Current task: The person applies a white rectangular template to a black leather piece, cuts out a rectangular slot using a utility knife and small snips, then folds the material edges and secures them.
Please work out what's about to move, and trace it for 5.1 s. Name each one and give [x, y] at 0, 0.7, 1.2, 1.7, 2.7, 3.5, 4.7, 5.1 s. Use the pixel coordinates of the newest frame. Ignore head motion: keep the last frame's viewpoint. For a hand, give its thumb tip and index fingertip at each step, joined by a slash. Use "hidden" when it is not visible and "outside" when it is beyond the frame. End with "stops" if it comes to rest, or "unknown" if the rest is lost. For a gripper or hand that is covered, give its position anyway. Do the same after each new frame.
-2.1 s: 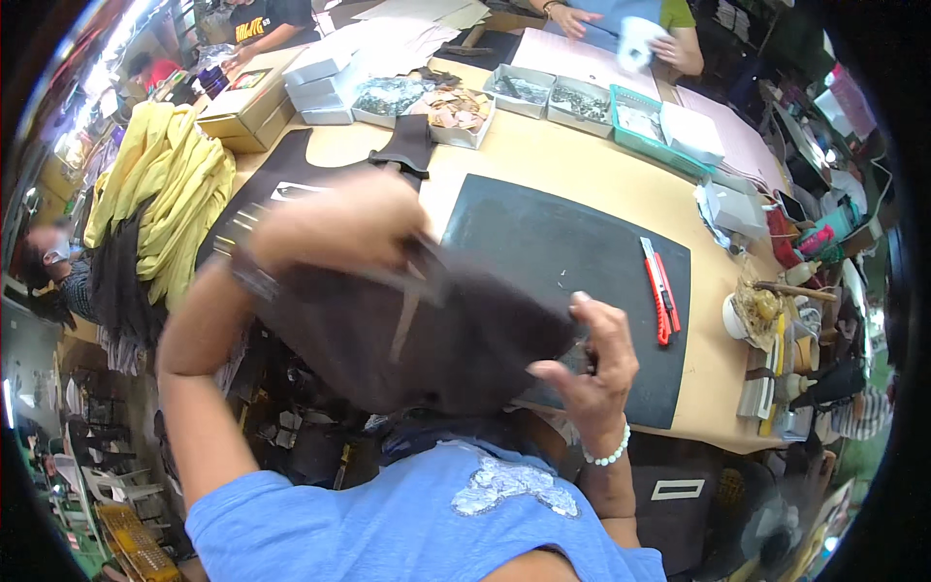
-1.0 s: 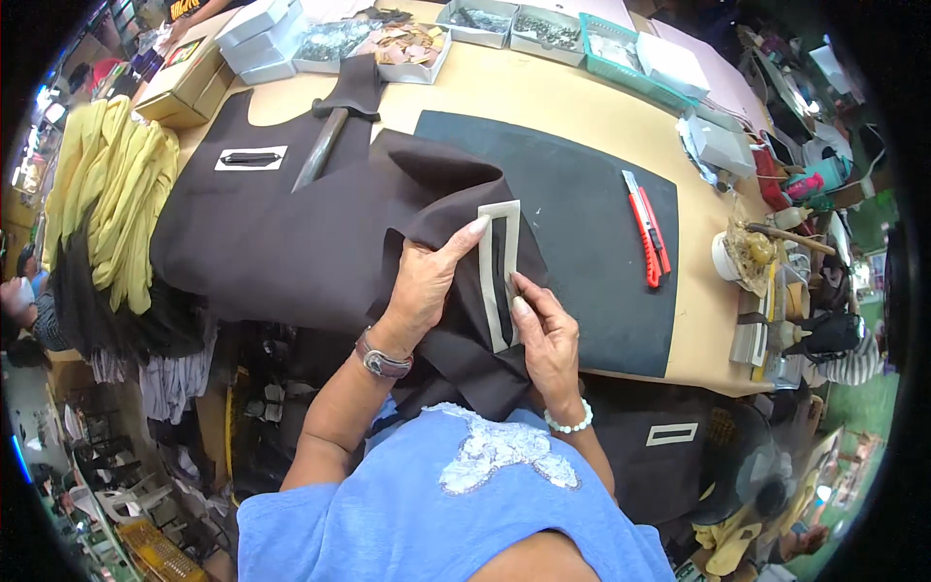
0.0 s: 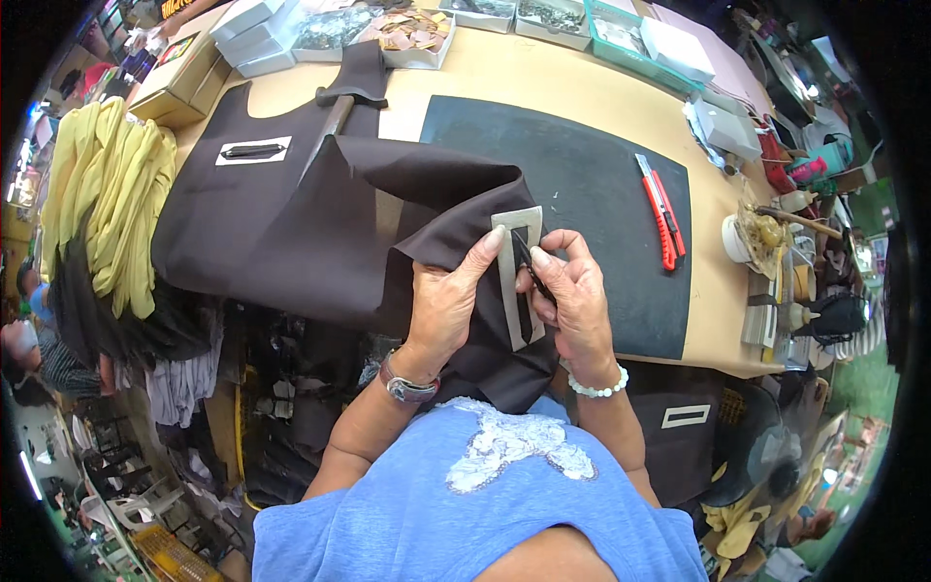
dark leather piece with white rectangular slot frame: [436, 240] [443, 228] [449, 227] [443, 233] [458, 237] [469, 235] [466, 277] [468, 298]
small black thread snips: [534, 272] [531, 271] [547, 266] [555, 271] [564, 273] hidden [655, 308] [655, 308]
left hand: [498, 236]/[498, 215] [501, 225]/[505, 215] [514, 232]/[518, 219] [522, 232]/[525, 217] [521, 229]/[522, 214] [538, 238]/[540, 218] [512, 373]/[539, 354] [529, 290]/[537, 277]
right hand: [538, 251]/[544, 244] [544, 261]/[540, 261] [559, 251]/[564, 244] [565, 253]/[572, 245] [571, 257]/[576, 250] [567, 240]/[565, 228] [569, 305]/[576, 275] [566, 305]/[569, 281]

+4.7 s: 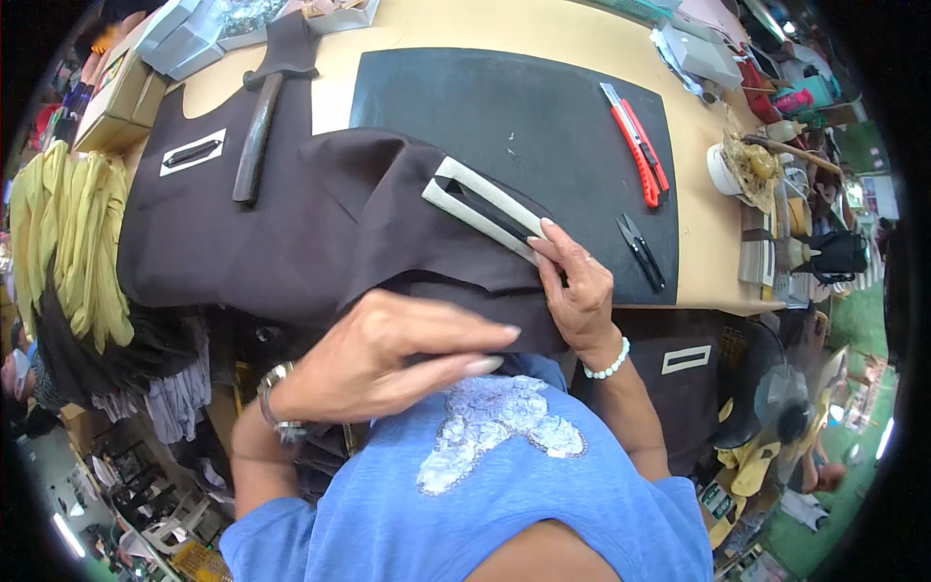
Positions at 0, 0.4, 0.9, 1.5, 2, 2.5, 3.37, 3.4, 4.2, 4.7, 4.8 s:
dark leather piece with white rectangular slot frame: [422, 240] [428, 263] [439, 267] [430, 264] [425, 263] [420, 261] [411, 268] [409, 271] [376, 244] [343, 96] [327, 68]
left hand: [476, 348]/[506, 321] [494, 244]/[503, 229] [476, 241]/[491, 234] [464, 240]/[468, 226] [445, 232]/[441, 213] [432, 224]/[426, 194] [412, 258]/[411, 203] [412, 261]/[410, 209] [454, 300]/[480, 270] [406, 220]/[344, 133] [434, 190]/[348, 100]
right hand: [543, 256]/[545, 222] [539, 256]/[538, 229] [557, 285]/[556, 258] [511, 240]/[522, 181] [480, 225]/[482, 166] [460, 214]/[466, 154] [453, 249]/[472, 143] [450, 232]/[468, 129] [330, 213]/[342, 169] outside outside

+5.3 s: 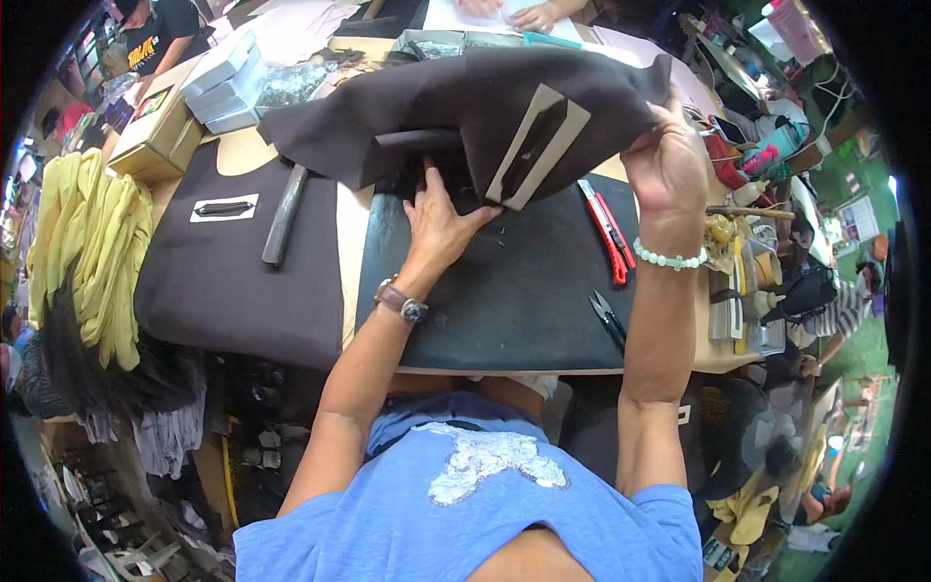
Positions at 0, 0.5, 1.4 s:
dark leather piece with white rectangular slot frame: [458, 124] [462, 182] [460, 243]
left hand: [491, 209]/[433, 164] [286, 216]/[278, 186] [469, 313]/[461, 310]
right hand: [641, 104]/[657, 67] [646, 237]/[667, 225] [504, 325]/[505, 299]

